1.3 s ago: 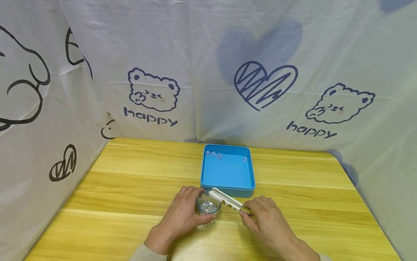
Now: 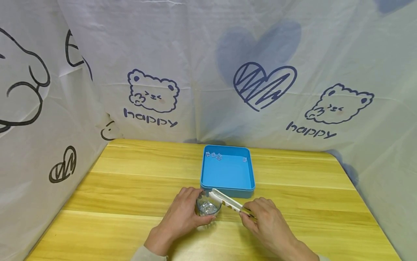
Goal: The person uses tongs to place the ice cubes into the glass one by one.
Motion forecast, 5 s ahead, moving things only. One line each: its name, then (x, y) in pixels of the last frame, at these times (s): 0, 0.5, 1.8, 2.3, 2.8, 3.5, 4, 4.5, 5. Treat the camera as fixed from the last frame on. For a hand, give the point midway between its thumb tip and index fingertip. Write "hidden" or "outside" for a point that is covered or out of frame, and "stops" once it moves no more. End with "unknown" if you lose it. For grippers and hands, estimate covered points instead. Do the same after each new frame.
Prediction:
white-tipped metal tongs: (236, 205) (236, 205) (252, 165) (246, 163) (244, 165) (246, 162) (246, 165) (245, 161) (244, 160)
right hand: (239, 208) (239, 207) (254, 170) (250, 166) (247, 169) (249, 166) (248, 169) (247, 165) (245, 167)

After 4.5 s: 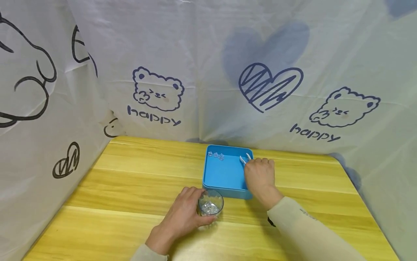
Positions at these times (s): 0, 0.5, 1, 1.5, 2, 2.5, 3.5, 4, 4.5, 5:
white-tipped metal tongs: (248, 162) (247, 161) (249, 162) (247, 165) (250, 164) (248, 166) (251, 171) stops
right hand: (249, 166) (248, 168) (252, 167) (249, 173) (252, 171) (250, 173) (253, 174) (252, 174) (253, 175) (255, 178)

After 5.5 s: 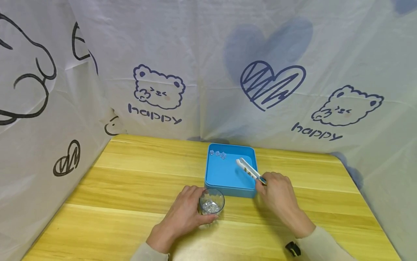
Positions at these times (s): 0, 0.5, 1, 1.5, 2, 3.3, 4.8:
white-tipped metal tongs: (255, 175) (250, 182) (245, 196) (239, 206) (239, 209) (239, 209) (244, 176)
clear ice cube: (239, 162) (232, 168) (222, 184) (214, 194) (213, 197) hidden hidden
right hand: (256, 179) (252, 186) (250, 201) (245, 210) (243, 212) (243, 212) (247, 181)

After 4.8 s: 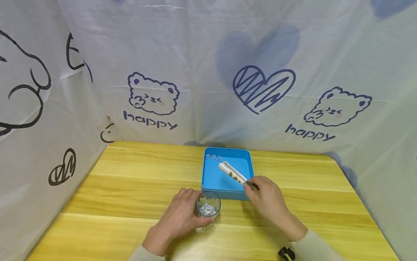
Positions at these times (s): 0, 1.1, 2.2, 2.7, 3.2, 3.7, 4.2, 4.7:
white-tipped metal tongs: (240, 178) (239, 164) (234, 163) (233, 163) (233, 164) (235, 165) (238, 167) (241, 171)
right hand: (242, 183) (241, 169) (237, 167) (237, 168) (236, 169) (239, 170) (242, 171) (245, 175)

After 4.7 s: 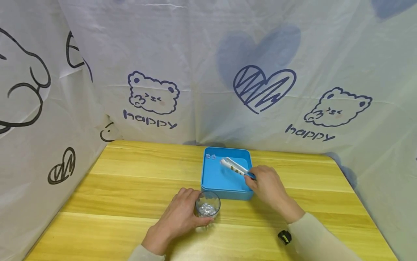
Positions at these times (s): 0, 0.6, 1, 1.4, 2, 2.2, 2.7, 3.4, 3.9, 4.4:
white-tipped metal tongs: (241, 170) (243, 182) (240, 193) (233, 205) stops
clear ice cube: (223, 162) (221, 171) (216, 182) (207, 194) (206, 198) (207, 198) (207, 198) (207, 198) hidden hidden
right hand: (245, 175) (247, 186) (245, 197) (238, 208) stops

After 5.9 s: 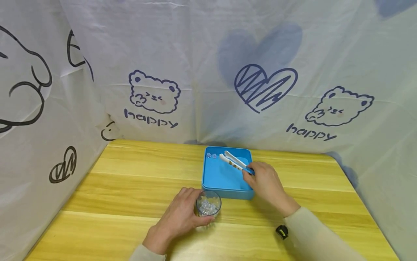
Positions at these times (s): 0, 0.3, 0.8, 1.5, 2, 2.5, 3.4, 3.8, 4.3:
white-tipped metal tongs: (239, 165) (237, 163) (231, 161) (227, 162) (229, 162) (230, 163) (236, 168) (241, 174) (243, 185)
clear ice cube: (214, 156) (214, 156) (214, 156) (216, 156) (216, 156) (217, 156) (220, 160) (223, 164) (221, 174)
right hand: (242, 170) (241, 167) (235, 166) (231, 165) (232, 165) (234, 167) (240, 173) (245, 180) (247, 191)

